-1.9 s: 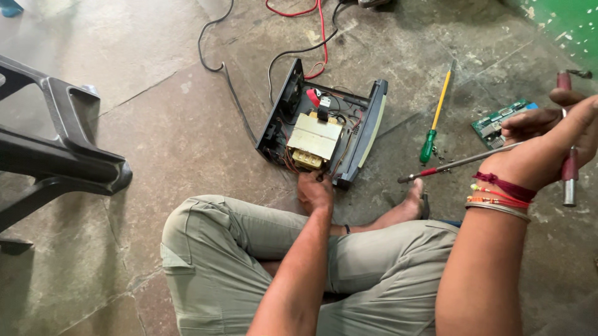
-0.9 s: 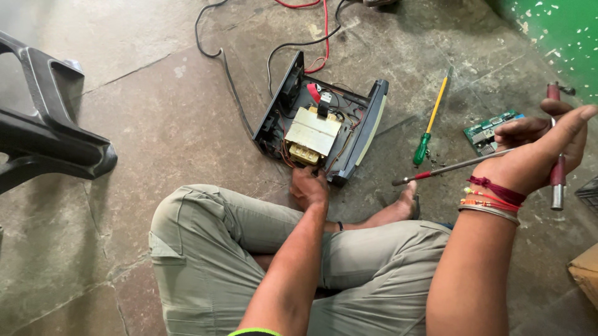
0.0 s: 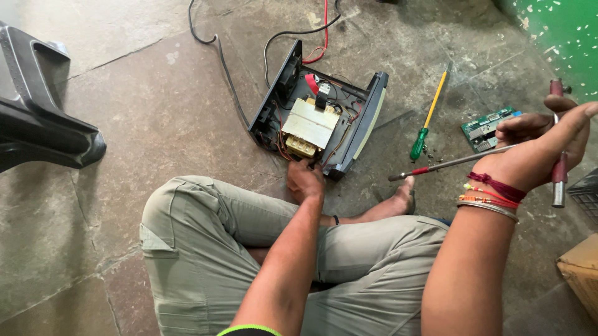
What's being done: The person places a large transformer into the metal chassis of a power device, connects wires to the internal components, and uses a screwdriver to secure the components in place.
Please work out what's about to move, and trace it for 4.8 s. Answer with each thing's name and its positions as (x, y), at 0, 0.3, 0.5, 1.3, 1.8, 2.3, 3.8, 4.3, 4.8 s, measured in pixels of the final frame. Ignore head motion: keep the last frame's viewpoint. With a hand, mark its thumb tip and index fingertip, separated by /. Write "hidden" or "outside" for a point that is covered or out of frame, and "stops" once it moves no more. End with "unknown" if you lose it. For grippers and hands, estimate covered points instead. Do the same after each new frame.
T-handle socket wrench with red grips: (502, 149) (499, 148) (498, 149) (496, 146) (500, 144) (425, 150) (335, 125) (336, 122) (328, 121)
left hand: (317, 166)/(310, 160) (316, 164)/(309, 162) (316, 162)/(310, 160) (316, 165)/(306, 168) (319, 167)/(310, 163) (318, 168)/(310, 164) (316, 149)/(320, 142) stops
right hand: (593, 118)/(547, 107) (587, 118)/(544, 108) (585, 118)/(543, 108) (582, 115)/(539, 106) (582, 127)/(540, 111) (507, 145)/(453, 132) (312, 117)/(337, 77) (313, 120)/(312, 110) (310, 118)/(313, 114)

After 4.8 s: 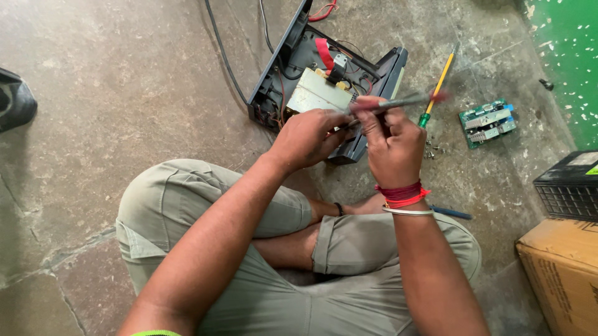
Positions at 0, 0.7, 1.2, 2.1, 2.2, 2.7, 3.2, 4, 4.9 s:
T-handle socket wrench with red grips: (374, 110) (374, 110) (376, 108) (352, 101) (354, 102) (369, 114) (367, 111) stops
left hand: (349, 135)/(349, 123) (342, 133)/(343, 126) (345, 134)/(345, 126) (337, 129)/(343, 114) (337, 131)/(344, 121) (349, 134)/(345, 128) stops
right hand: (362, 109)/(363, 101) (355, 112)/(350, 101) (350, 113)/(351, 101) (353, 116)/(349, 96) (350, 117)/(347, 99) (346, 116)/(351, 107) (348, 117)/(360, 114) (352, 114)/(351, 101) (353, 116)/(358, 112)

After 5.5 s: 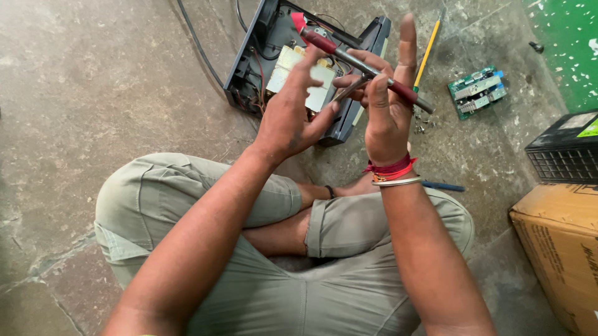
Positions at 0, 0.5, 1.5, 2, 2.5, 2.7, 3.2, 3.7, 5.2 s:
T-handle socket wrench with red grips: (355, 86) (318, 85) (243, 103) (179, 79) (148, 73) (167, 49) (212, 67) (217, 83) (227, 23)
open dark chassis with transformer: (306, 67) (306, 67) (306, 67) (306, 67) (306, 67) (306, 67) (306, 67) (304, 72) (275, 91)
left hand: (333, 107)/(318, 49) (299, 73)/(306, 42) (252, 53)/(296, 56) (191, 23)/(234, 34) outside/(179, 15) outside (237, 90)/(203, 43) (223, 88)/(225, 87) (237, 25)/(256, 16)
right hand: (377, 84)/(410, 32) (316, 109)/(318, 79) (441, 94)/(444, 92) (421, 114)/(426, 111) (436, 89)/(437, 89) (427, 73)/(420, 72) (395, 34)/(397, 45) (363, 50)/(376, 46) (312, 160)/(343, 184)

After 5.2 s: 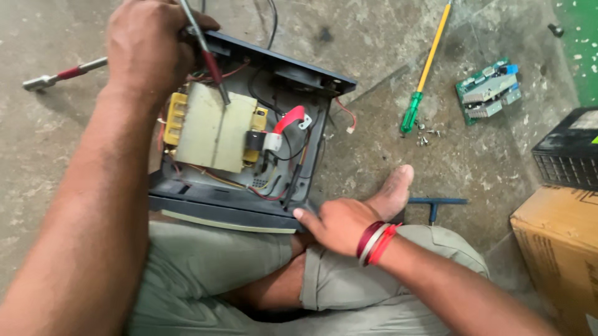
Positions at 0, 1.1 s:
T-handle socket wrench with red grips: (163, 42) (33, 86)
left hand: (180, 42)/(206, 27) (89, 40)/outside
right hand: (299, 212)/(336, 231) (302, 149)/(298, 140)

